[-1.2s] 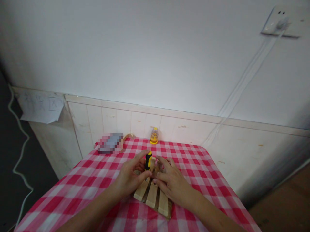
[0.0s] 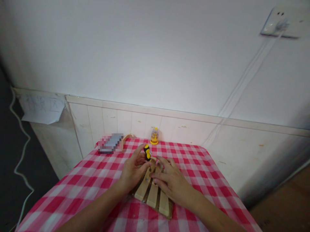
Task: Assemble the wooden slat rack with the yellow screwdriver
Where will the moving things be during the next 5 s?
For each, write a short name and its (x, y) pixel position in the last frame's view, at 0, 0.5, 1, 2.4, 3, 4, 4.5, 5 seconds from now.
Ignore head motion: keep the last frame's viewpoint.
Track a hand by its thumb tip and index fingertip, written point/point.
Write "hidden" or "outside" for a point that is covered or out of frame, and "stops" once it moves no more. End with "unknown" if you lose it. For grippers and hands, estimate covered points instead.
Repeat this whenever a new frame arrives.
yellow and black screwdriver: (148, 154) (151, 157) (151, 156) (147, 161) (149, 164) (150, 156) stops
left hand: (150, 162)/(145, 143) (152, 164)/(152, 148) (152, 163)/(152, 148) (149, 170)/(149, 149) (151, 172)/(150, 153) (151, 163)/(150, 146) (152, 163)/(152, 146) (151, 164)/(153, 146)

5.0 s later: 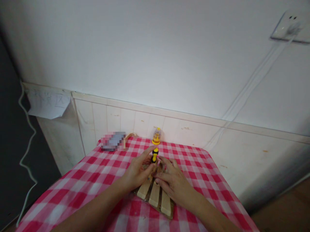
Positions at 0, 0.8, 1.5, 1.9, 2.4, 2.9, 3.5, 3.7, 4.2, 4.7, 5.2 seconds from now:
yellow and black screwdriver: (155, 157) (152, 160) (152, 162) (152, 161) (152, 162) (151, 163) (152, 159) (151, 153) (154, 156) stops
left hand: (154, 164)/(156, 146) (152, 169)/(154, 149) (154, 171)/(154, 152) (154, 171)/(154, 152) (155, 172)/(154, 154) (154, 172)/(153, 153) (152, 166)/(152, 148) (152, 161)/(148, 142) (154, 164)/(155, 148) stops

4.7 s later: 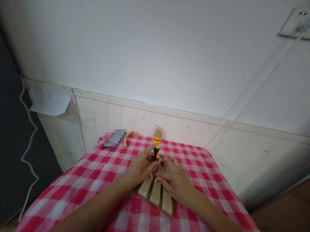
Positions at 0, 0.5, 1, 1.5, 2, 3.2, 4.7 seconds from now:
yellow and black screwdriver: (155, 154) (156, 154) (153, 158) (155, 161) (155, 161) (154, 153) (152, 158)
left hand: (156, 161)/(156, 145) (156, 162)/(157, 145) (152, 167)/(153, 146) (154, 169)/(156, 151) (155, 169)/(157, 152) (156, 161)/(155, 144) (152, 166)/(152, 146)

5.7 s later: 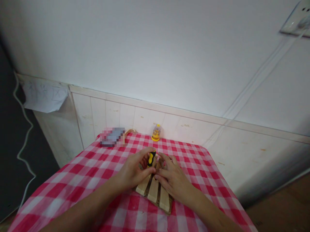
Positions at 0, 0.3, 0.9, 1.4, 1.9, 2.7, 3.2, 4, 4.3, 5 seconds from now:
yellow and black screwdriver: (151, 159) (153, 158) (150, 151) (151, 150) (153, 152) (155, 153) (149, 152) (151, 156) (150, 155) (150, 159)
left hand: (153, 167)/(154, 150) (153, 167)/(155, 149) (153, 157)/(148, 137) (154, 157)/(151, 140) (154, 160)/(154, 141) (152, 159)/(156, 141) (148, 161)/(147, 140) (151, 166)/(152, 145) (151, 165)/(151, 144) (153, 168)/(151, 151)

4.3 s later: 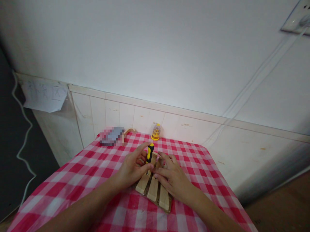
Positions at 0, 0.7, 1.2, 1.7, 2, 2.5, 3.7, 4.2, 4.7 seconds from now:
yellow and black screwdriver: (150, 154) (150, 158) (153, 158) (149, 149) (151, 151) (153, 152) (159, 166) stops
left hand: (151, 164)/(151, 144) (153, 168)/(151, 150) (152, 166)/(154, 149) (151, 156)/(147, 138) (153, 157)/(151, 140) (154, 159)/(154, 141) (151, 160)/(157, 155) (121, 140)/(111, 130) (139, 145)/(142, 142)
right hand: (156, 174)/(148, 169) (156, 174)/(152, 175) (156, 174)/(151, 174) (156, 174)/(149, 171) (156, 174)/(150, 171) (156, 174)/(150, 170) (162, 170)/(159, 168) stops

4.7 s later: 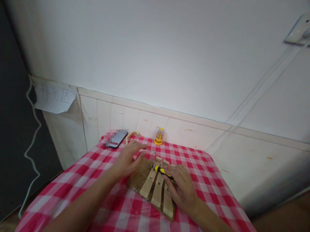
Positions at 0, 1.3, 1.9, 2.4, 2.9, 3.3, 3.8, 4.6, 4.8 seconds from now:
yellow and black screwdriver: (162, 171) (153, 153) (156, 156) (157, 156) (153, 151) (153, 160) (153, 164) (153, 163) (155, 166)
left hand: (143, 149)/(147, 147) (158, 160)/(154, 157) (159, 163)/(158, 155) (158, 163)/(161, 158) (156, 159)/(155, 144) (154, 166)/(155, 151) (153, 171)/(155, 155) (154, 170)/(155, 154) (158, 174)/(159, 158)
right hand: (167, 175)/(164, 172) (162, 180)/(156, 173) (160, 180)/(155, 175) (160, 181)/(155, 175) (160, 180)/(155, 174) (160, 180)/(155, 175) (161, 181)/(154, 174) (160, 180)/(155, 175) (160, 180)/(157, 177)

